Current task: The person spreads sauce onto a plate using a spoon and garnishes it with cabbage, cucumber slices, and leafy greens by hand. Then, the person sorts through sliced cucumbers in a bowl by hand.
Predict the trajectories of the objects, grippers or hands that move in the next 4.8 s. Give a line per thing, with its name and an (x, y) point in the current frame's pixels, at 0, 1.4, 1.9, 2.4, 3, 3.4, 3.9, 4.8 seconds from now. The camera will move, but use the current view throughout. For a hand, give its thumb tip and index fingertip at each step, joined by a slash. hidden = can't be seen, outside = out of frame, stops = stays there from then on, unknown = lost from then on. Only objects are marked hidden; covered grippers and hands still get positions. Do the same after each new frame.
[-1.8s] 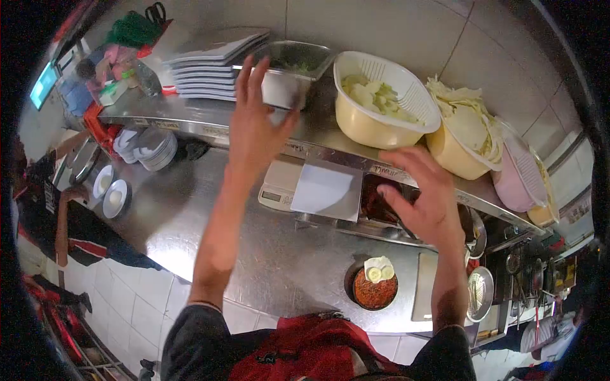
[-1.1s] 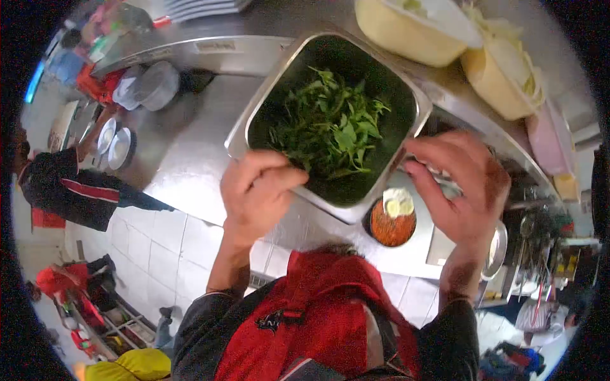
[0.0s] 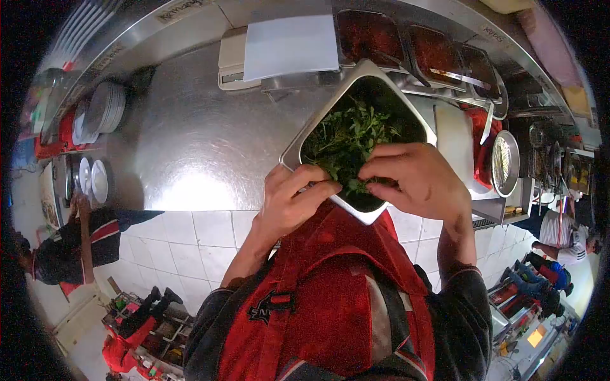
steel pan of leafy greens: (358, 141) (350, 143) (303, 143) (295, 136) (296, 137) (296, 137) (296, 137) (310, 144)
green herb sprig: (354, 184) (376, 118) (405, 129) (403, 126) (393, 117) stops
left hand: (327, 194)/(336, 189) (325, 182)/(334, 176) (292, 178)/(297, 169) (303, 177)/(299, 155) (380, 138)/(379, 124) (379, 143)/(378, 123) (261, 150)/(244, 136) (294, 175)/(279, 163)
right hand: (374, 181)/(371, 169) (396, 116)/(389, 111) (412, 133)/(410, 127) (406, 130)/(400, 123) (400, 119)/(395, 114) (399, 123)/(394, 113) (385, 161)/(385, 154) (309, 141)/(308, 139)

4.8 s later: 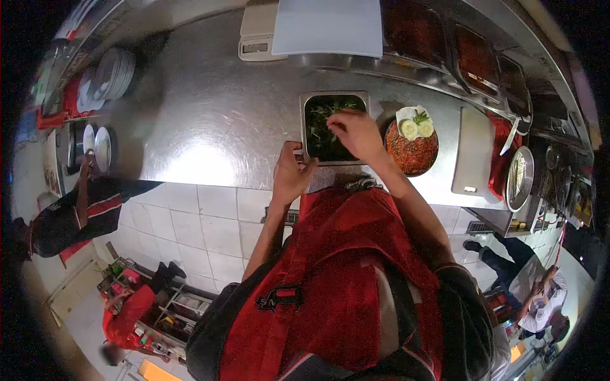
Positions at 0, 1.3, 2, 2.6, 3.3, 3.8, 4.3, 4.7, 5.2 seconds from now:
green herb sprig: (327, 121) (407, 125) (416, 119) stops
left hand: (314, 160)/(299, 145) (382, 142)/(381, 128) (400, 133)/(407, 114) (399, 142)/(398, 118) (280, 166)/(275, 148) unknown
right hand: (334, 126)/(333, 123) (413, 133)/(413, 121) (425, 125)/(424, 114) (430, 130)/(429, 115) (417, 189)/(421, 191) (391, 221)/(382, 221) (380, 227)/(372, 223) (370, 254)/(363, 250) (382, 264)/(377, 261)

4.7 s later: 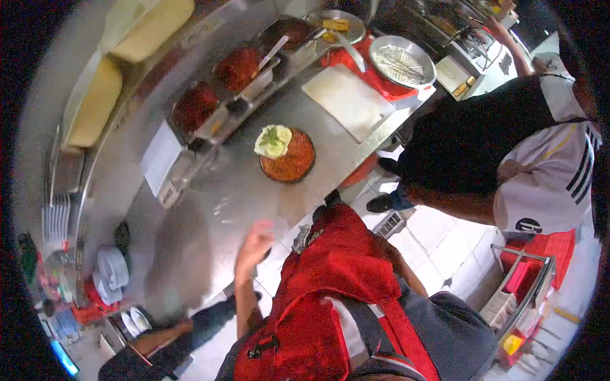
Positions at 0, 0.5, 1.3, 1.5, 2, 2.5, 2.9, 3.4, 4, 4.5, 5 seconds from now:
left hand: (269, 237)/(265, 224) (362, 312)/(363, 303) outside outside outside unknown
right hand: (374, 251)/(371, 253) (398, 247)/(396, 249) (422, 256)/(420, 258) (414, 255)/(410, 255) unknown

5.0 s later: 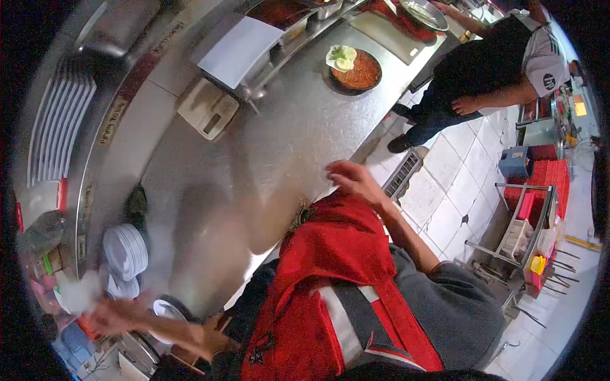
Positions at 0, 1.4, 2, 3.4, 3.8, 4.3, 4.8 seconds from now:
white paper tissue: (80, 291) (373, 57) (381, 93) (380, 104) (372, 132) (370, 153) (332, 184)
left hand: (91, 297)/(89, 300) (359, 89)/(353, 92) (362, 90)/(361, 94) (382, 110)/(377, 102) (375, 137)/(370, 132) (375, 162)/(363, 149) (339, 195)/(328, 192)
right hand: (333, 176)/(327, 169) (381, 59)/(375, 57) (388, 91)/(384, 90) (382, 107)/(380, 104) (379, 138)/(374, 134) (376, 156)/(368, 151) (336, 184)/(327, 177)

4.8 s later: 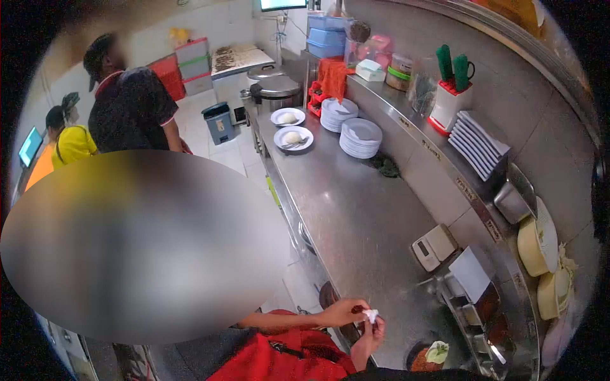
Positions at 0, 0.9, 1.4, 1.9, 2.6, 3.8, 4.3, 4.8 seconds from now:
white paper tissue: (371, 315) (354, 354) (252, 320) (222, 311) (299, 354) outside hidden hidden
left hand: (366, 316)/(368, 310) (348, 354)/(352, 351) (248, 323)/(250, 313) (226, 313)/(227, 303) (291, 351)/(292, 349) outside (516, 227)/(530, 210) (522, 251)/(529, 232)
right hand: (366, 319)/(373, 315) (354, 357)/(358, 352) (255, 320)/(256, 317) (222, 312)/(223, 305) (294, 356)/(299, 351) outside outside (418, 376)/(417, 372)

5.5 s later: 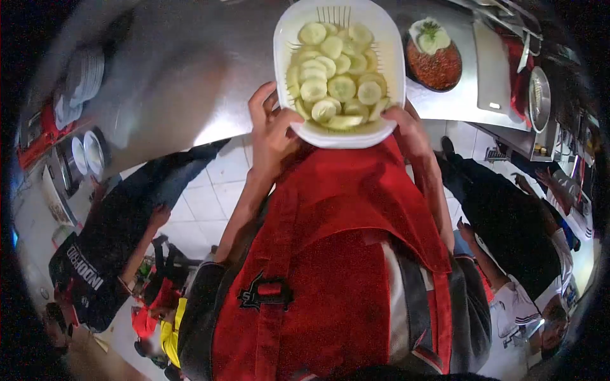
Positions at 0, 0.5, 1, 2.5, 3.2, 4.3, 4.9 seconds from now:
white and yellow colander bowl of sliced cucumbers: (339, 72) (328, 68) (324, 70) (321, 73) stops
cucumber slice: hidden hidden hidden (333, 79) (281, 55) (294, 74) (245, 84)
left hand: (310, 121)/(303, 118) (333, 79)/(341, 55) (320, 70)/(319, 58) (334, 88)/(333, 72) (279, 57)/(285, 38) (294, 83)/(289, 75) (240, 81)/(247, 69)
right hand: (385, 111)/(385, 95) (367, 92)/(366, 85) (367, 95)/(370, 79) (367, 94)/(369, 85) (386, 91)/(390, 81) (311, 75)/(309, 59) (309, 47)/(312, 34)

